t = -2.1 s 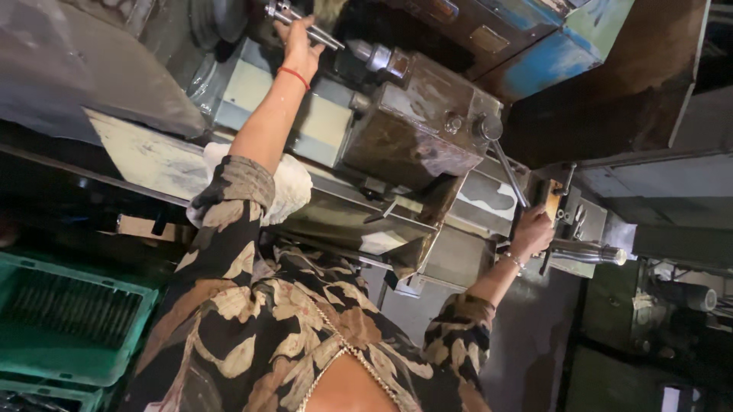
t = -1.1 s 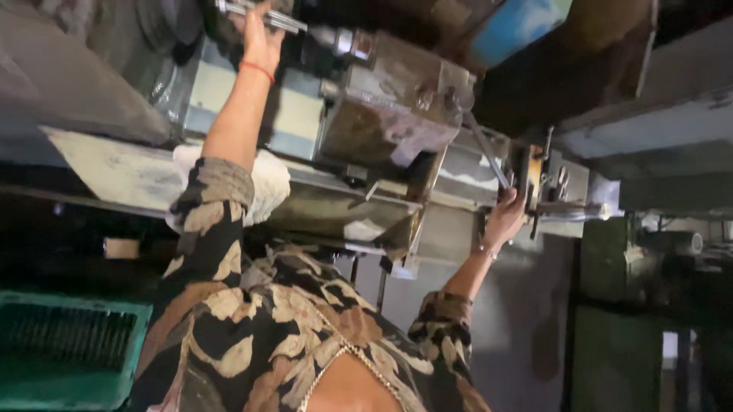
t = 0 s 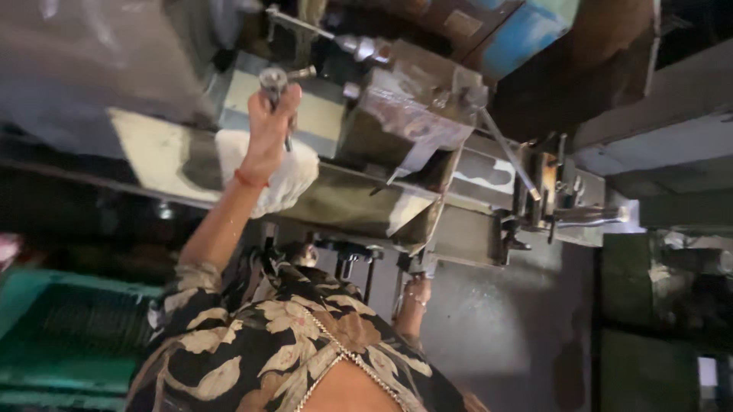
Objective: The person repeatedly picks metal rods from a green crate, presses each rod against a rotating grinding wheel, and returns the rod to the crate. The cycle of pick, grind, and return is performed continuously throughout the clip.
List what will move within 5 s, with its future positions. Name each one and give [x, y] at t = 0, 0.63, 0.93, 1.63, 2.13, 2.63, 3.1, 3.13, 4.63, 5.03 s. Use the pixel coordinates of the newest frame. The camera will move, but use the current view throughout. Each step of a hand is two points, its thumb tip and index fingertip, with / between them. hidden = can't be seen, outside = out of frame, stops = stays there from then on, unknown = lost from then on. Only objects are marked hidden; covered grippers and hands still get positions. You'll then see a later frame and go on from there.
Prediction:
steel rod: [281, 114] [112, 275] [69, 321] [39, 378] [111, 367] [128, 357] hidden hidden hidden hidden
steel rod: hidden hidden hidden hidden hidden hidden hidden hidden [115, 362] [123, 406]
metal ring clamp with screw: [278, 78] [118, 268] [75, 319] [41, 372] [39, 340] [185, 323] [200, 322] [200, 322] [124, 342] [159, 377]
left hand: [293, 87]/[288, 102] [135, 249]/[129, 269] [80, 295]/[79, 312] [41, 344]/[56, 362] [112, 332]/[120, 336] [147, 333]/[152, 334] outside outside [126, 358]/[117, 326] [160, 399]/[140, 384]
right hand: [426, 265]/[416, 271] [241, 254]/[239, 254] [114, 297]/[116, 306] [65, 347]/[55, 351] [77, 337]/[74, 327] [211, 326]/[210, 319] [223, 327]/[222, 318] [223, 328]/[222, 319] [159, 343]/[159, 329] [185, 337]/[185, 354]

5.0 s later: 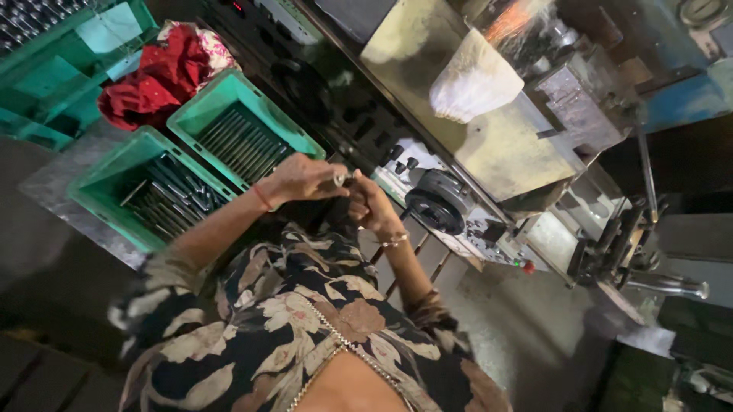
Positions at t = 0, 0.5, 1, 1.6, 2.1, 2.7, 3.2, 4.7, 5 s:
steel rod: [323, 179] [315, 177] [320, 196] [315, 189] [360, 169] [378, 167] [439, 104] [514, 37] [517, 35]
metal ring clamp with screw: [341, 180] [334, 145] [335, 156] [335, 153] [373, 161] [398, 146] [444, 100] hidden hidden
left hand: [346, 189]/[344, 168] [348, 146]/[340, 147] [346, 155]/[340, 161] [350, 156]/[342, 157] [392, 167]/[382, 161] [418, 149]/[406, 146] [469, 110]/[459, 101] outside outside
right hand: [362, 167]/[354, 181] [371, 158]/[362, 166] [362, 161]/[363, 156] [360, 167]/[363, 160] [395, 181]/[395, 173] [420, 182]/[444, 185] [477, 160]/[471, 172] [661, 199]/[646, 212] [663, 198]/[646, 212]

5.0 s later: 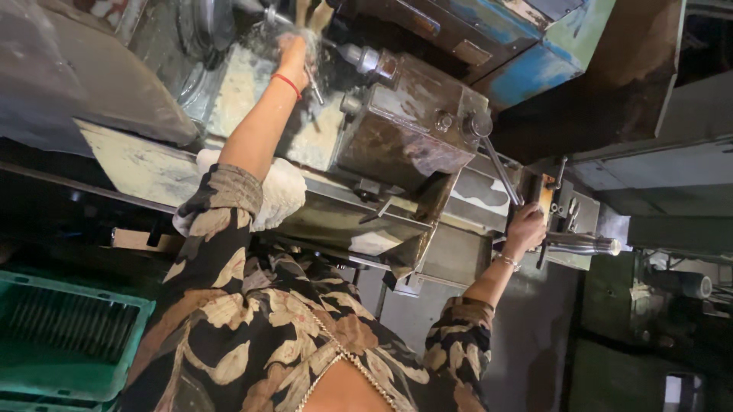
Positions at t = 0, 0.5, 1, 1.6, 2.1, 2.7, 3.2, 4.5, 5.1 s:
steel rod: hidden [309, 42] [324, 35] [280, 31] [282, 45] [184, 167] [49, 300] outside outside
steel rod: [309, 76] [313, 70] [312, 37] [297, 29] [304, 32] [304, 32] [304, 32] hidden hidden
metal ring clamp with screw: hidden hidden [302, 10] [268, 13] [269, 15] [269, 15] [269, 15] hidden hidden
metal ring clamp with screw: [270, 16] [279, 19] [281, 10] [247, 17] [250, 31] [188, 157] [57, 290] outside outside
metal tailstock lever: [502, 172] [503, 171] [505, 171] [503, 173] [508, 186] stops
left hand: [311, 16]/[307, 14] [321, 17]/[303, 7] [327, 5]/outside outside outside [199, 173]/[191, 167] [72, 276]/[71, 296] outside/[1, 384] outside
right hand: [537, 198]/[529, 212] [539, 197]/[530, 210] [545, 194]/[536, 206] [534, 201]/[527, 212] [502, 260]/[490, 253] [375, 270]/[368, 269] [164, 272]/[167, 281] [19, 373]/[18, 371] outside

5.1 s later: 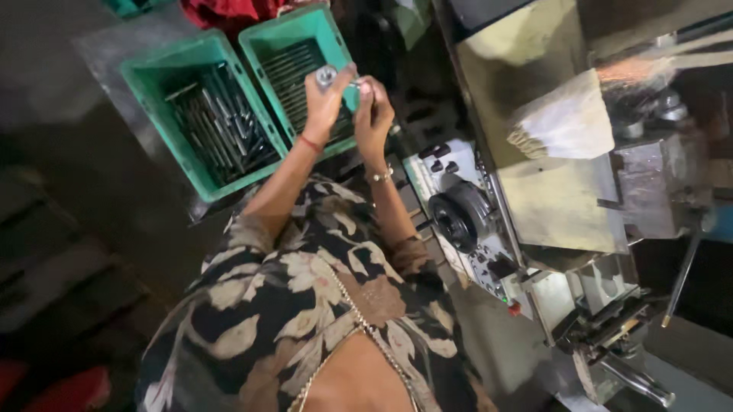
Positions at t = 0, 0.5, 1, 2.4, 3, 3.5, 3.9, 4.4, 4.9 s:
steel rod: [325, 79] [336, 125] hidden hidden hidden hidden hidden hidden hidden
steel rod: hidden hidden hidden [369, 157] [348, 154] [380, 161] [377, 172] [396, 179] [426, 161]
metal ring clamp with screw: [334, 78] [412, 86] [426, 160] [396, 132] [383, 129] [395, 157] [409, 159] [427, 164] [465, 156]
left hand: [352, 65]/[346, 82] [359, 116]/[356, 106] [250, 134]/[251, 121] [394, 136]/[395, 118] [398, 142]/[391, 137] [414, 168]/[404, 163] [422, 174]/[415, 168] [437, 177]/[430, 177] [474, 166]/[466, 164]
right hand: [368, 85]/[362, 79] [434, 108]/[432, 102] [443, 174]/[440, 170] [418, 152]/[415, 144] [409, 156]/[406, 162] [406, 178]/[419, 175] [414, 183]/[422, 181] [422, 206]/[418, 213] [453, 195]/[449, 208]

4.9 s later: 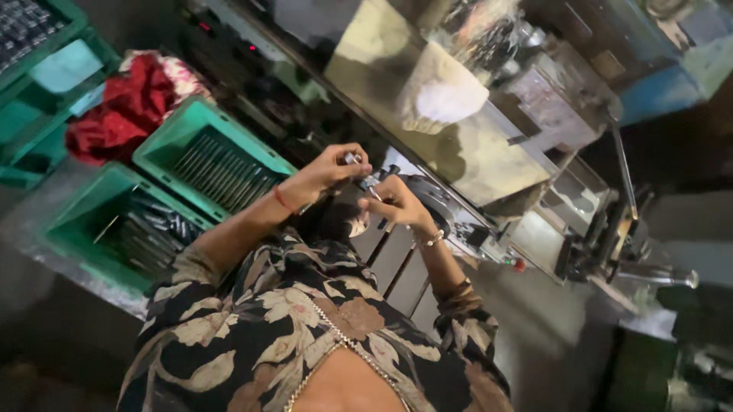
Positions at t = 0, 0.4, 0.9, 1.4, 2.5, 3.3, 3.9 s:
steel rod: hidden hidden hidden hidden hidden [514, 14] [490, 8]
steel rod: [326, 185] [402, 121] [490, 36] [486, 39] [486, 36] [506, 11] [499, 9]
metal ring clamp with screw: [356, 165] [435, 89] hidden hidden hidden outside outside
metal tailstock lever: [624, 172] [624, 172] [615, 158] [611, 164] [614, 161] [620, 160] [622, 157]
left hand: [368, 169]/[363, 170] [448, 99]/[443, 99] outside outside outside outside outside
right hand: [363, 203]/[368, 215] [508, 148]/[515, 157] [643, 178]/[640, 195] [645, 193]/[627, 208] [645, 192]/[628, 205] [650, 191]/[634, 204] [653, 190]/[635, 204]

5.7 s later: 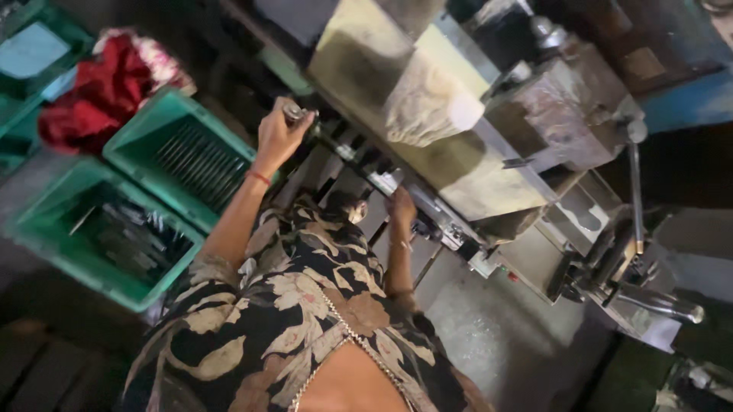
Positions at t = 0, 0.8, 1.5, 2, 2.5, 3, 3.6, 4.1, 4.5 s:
steel rod: [291, 116] [197, 162] [182, 166] [226, 194] hidden hidden hidden hidden hidden
steel rod: hidden hidden hidden hidden hidden [108, 215] [251, 188] [241, 228] [233, 232]
metal ring clamp with screw: [295, 114] [205, 162] [186, 164] [289, 147] [368, 187] [319, 195] [268, 180] [270, 219] [261, 191]
left hand: [312, 112]/[295, 114] [220, 147]/[209, 170] [199, 147]/[205, 163] [244, 183]/[238, 183] [161, 225]/[161, 220] [129, 201]/[127, 196] [264, 194]/[262, 167] [270, 233]/[263, 213] [270, 195]/[262, 195]
right hand: [402, 187]/[393, 183] [243, 150]/[238, 164] [214, 157]/[208, 152] [312, 156]/[312, 151] [370, 197]/[369, 196] [335, 204]/[334, 199] [295, 196]/[291, 189] [296, 200]/[296, 221] [290, 204]/[296, 198]

